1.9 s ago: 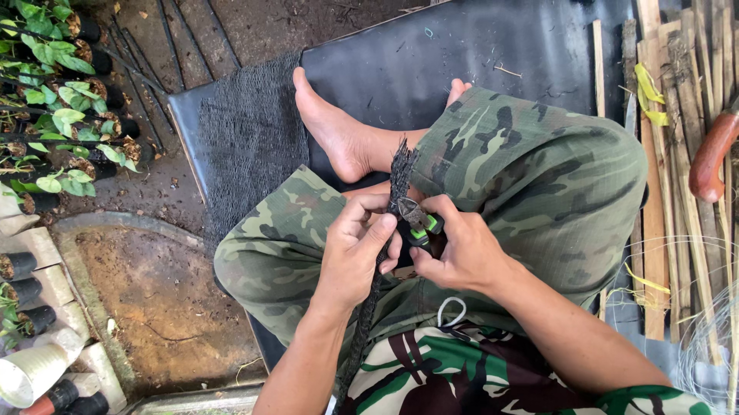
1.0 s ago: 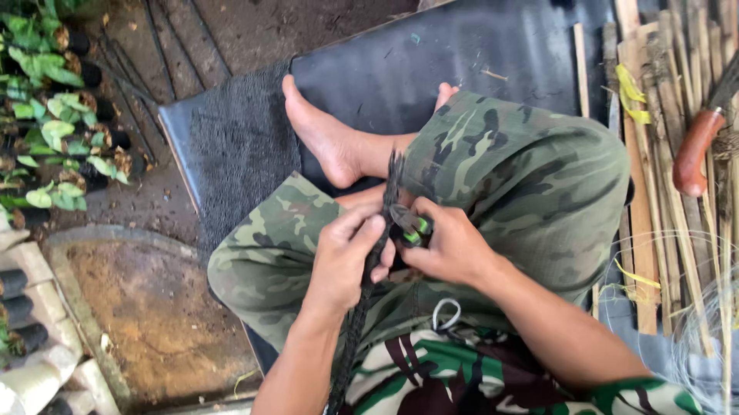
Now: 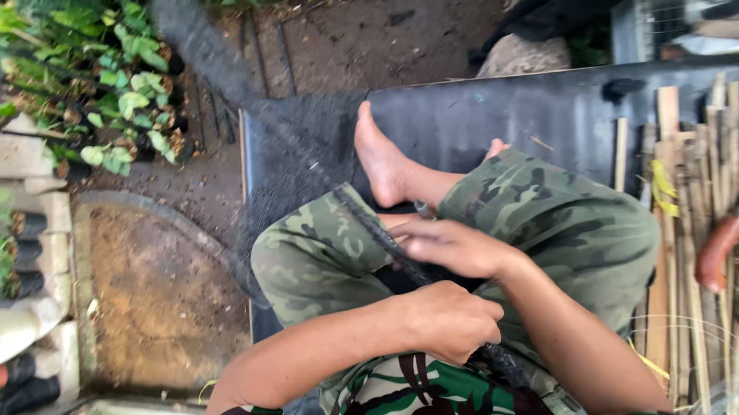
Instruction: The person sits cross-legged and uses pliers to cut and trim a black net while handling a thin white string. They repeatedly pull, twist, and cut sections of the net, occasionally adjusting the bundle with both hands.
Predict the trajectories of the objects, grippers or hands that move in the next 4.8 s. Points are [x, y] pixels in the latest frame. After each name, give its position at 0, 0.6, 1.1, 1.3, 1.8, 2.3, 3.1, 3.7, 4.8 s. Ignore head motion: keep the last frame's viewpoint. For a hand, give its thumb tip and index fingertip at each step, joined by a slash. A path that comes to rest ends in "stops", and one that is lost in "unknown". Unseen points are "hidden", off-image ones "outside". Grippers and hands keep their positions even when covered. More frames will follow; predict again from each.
black net bundle: [367, 225] [374, 170] [443, 174] [439, 176] [457, 176] [473, 178] [502, 178] [514, 168] [499, 164]
left hand: [467, 344]/[477, 345] [388, 92]/[398, 83] [403, 241]/[414, 252] [402, 239]/[416, 243] [404, 249]/[416, 255] [422, 275]/[425, 280] [415, 302]/[414, 305] [449, 272]/[436, 263] [431, 286]/[427, 292]
right hand: [414, 246]/[397, 238] [356, 212]/[359, 199] [452, 164]/[434, 162] [446, 177]/[440, 187] [529, 149]/[514, 159] [517, 136]/[506, 125] [565, 116]/[546, 117] [584, 127]/[568, 118] [538, 134]/[514, 139]

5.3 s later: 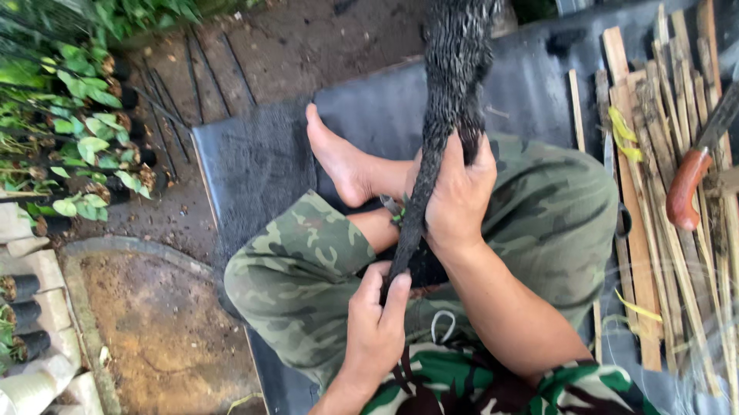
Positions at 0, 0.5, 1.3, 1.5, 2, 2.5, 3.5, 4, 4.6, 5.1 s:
black net bundle: [433, 161] [424, 170] [433, 169] [434, 176] [417, 187] [285, 248] [368, 262] [362, 261] [376, 255] [382, 258]
left hand: [405, 283]/[404, 280] [396, 263]/[380, 259] [408, 274]/[407, 275] [402, 272]/[408, 293] [404, 236]/[409, 248] [111, 30]/[214, 140] [302, 198]/[323, 218] [282, 180]/[295, 202] [292, 190]/[308, 210] [315, 188]/[328, 211]
right hand: [447, 130]/[437, 135] [465, 128]/[445, 130] [454, 148]/[428, 177] [452, 154]/[429, 182] [436, 173]/[409, 199] [315, 298]/[303, 314] [378, 272]/[394, 301] [385, 293]/[397, 300] [392, 272]/[411, 267] [390, 273]/[413, 272]

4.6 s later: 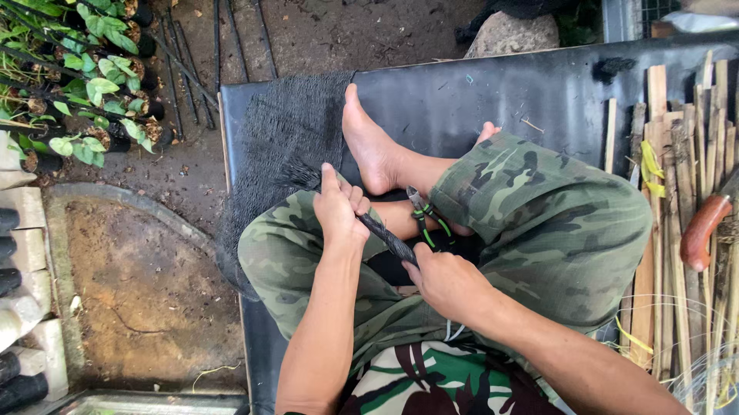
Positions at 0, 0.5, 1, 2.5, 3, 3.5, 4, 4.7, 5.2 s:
black net bundle: [395, 246] [400, 251] [399, 240] [435, 278] [435, 274] [403, 227] [407, 215] [406, 244] [408, 237]
left hand: [323, 164]/[336, 188] [345, 167]/[355, 193] [330, 152]/[350, 175] [405, 193]/[409, 197] [386, 174]/[388, 212] [374, 170]/[393, 194] [359, 177]/[358, 176] [342, 151]/[352, 186] [328, 137]/[342, 172]
right hand: [407, 266]/[427, 264] [406, 267]/[427, 270] [403, 259]/[415, 275] [391, 179]/[387, 171] [377, 142]/[381, 161] [409, 237]/[401, 242] [420, 231]/[419, 249] [413, 259]/[424, 285] [419, 262]/[437, 271]

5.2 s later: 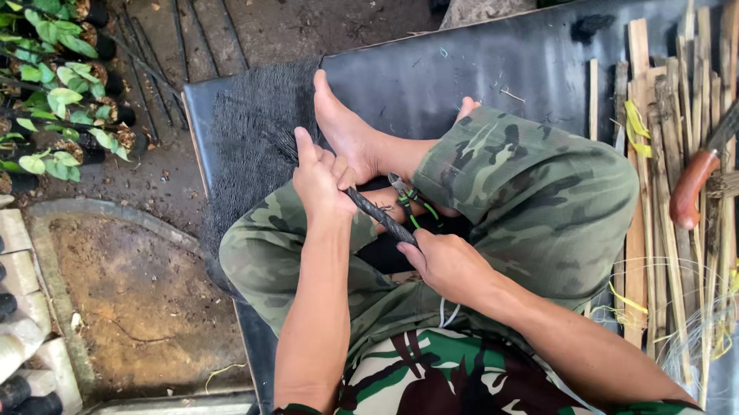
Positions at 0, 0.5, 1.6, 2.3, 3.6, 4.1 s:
black net bundle: [390, 226] [381, 231] [334, 208] [397, 229] [243, 288] [389, 226]
left hand: [295, 131]/[315, 166] [283, 133]/[304, 166] [367, 240]/[353, 209] [406, 243]/[396, 226] [406, 221]/[393, 220] [403, 233]/[401, 222]
right hand: [404, 250]/[425, 256] [398, 260]/[422, 258] [380, 228]/[361, 161] [396, 241]/[382, 213] [420, 211]/[410, 201] [411, 228]/[394, 213]

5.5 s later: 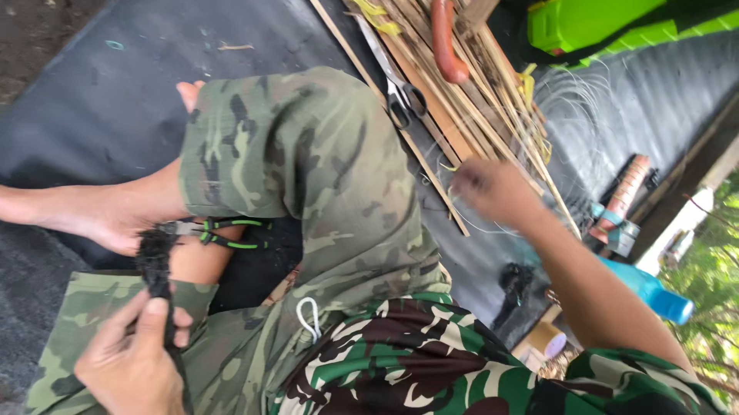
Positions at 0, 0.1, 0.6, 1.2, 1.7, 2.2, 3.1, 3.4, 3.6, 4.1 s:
black net bundle: [159, 288] [152, 287] [179, 276] [175, 280] [156, 275] [123, 317] [200, 262] [196, 257] [182, 260] [169, 258]
thin white wire: [566, 138] [566, 138] [566, 138] [482, 198] [427, 270] [229, 335] [223, 407] [227, 393] [208, 402] [178, 405]
left hand: [161, 302]/[161, 294] [154, 303]/[155, 294] [180, 289]/[177, 280] [168, 286]/[176, 271] [158, 294]/[151, 279] [125, 336]/[127, 319] [199, 294]/[193, 276] [197, 294]/[185, 274] [188, 290]/[174, 275] [183, 284]/[160, 267]
right hand: [459, 182]/[456, 178] [446, 229]/[447, 218] [442, 253]/[436, 237] [429, 247]/[425, 230] [449, 225]/[437, 215] [248, 268]/[234, 255] [206, 251]/[195, 259] [204, 254]/[196, 254] [184, 284]/[194, 256] [179, 290]/[173, 280]

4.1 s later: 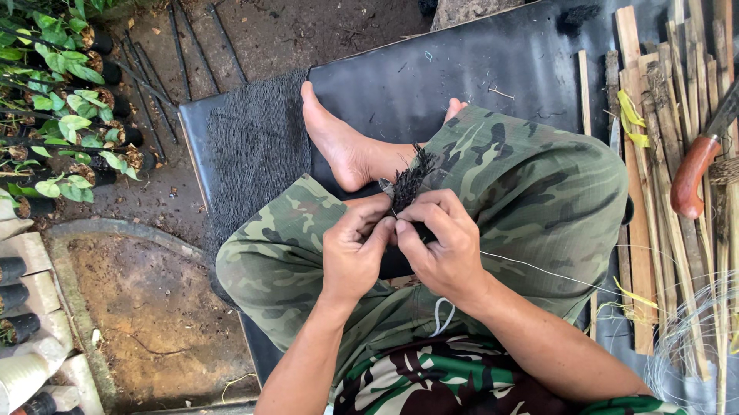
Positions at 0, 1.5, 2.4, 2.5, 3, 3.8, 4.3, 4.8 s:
black net bundle: [404, 196] [383, 204] [387, 205] [387, 206] [387, 205] [378, 204] [381, 209] [369, 203]
green-handled pliers: [388, 189] [388, 189] [388, 189] [388, 189] [388, 189] [388, 189] [388, 189] [410, 258]
thin white wire: [543, 270] [554, 262] [555, 263] [555, 265] [562, 262] [511, 249] [524, 258] [494, 246]
left hand: [391, 219]/[387, 199] [383, 220]/[388, 219] [390, 220]/[388, 219] [390, 220]/[388, 216] [390, 219]/[387, 216] [381, 216]/[384, 223] [384, 220]/[387, 223] [375, 217]/[378, 216]
right hand: [401, 220]/[406, 212] [403, 225]/[408, 223] [403, 223]/[401, 224] [403, 222]/[404, 224] [402, 225]/[403, 219] [397, 257]/[402, 240] [403, 239]/[414, 201] [416, 292]/[404, 272]

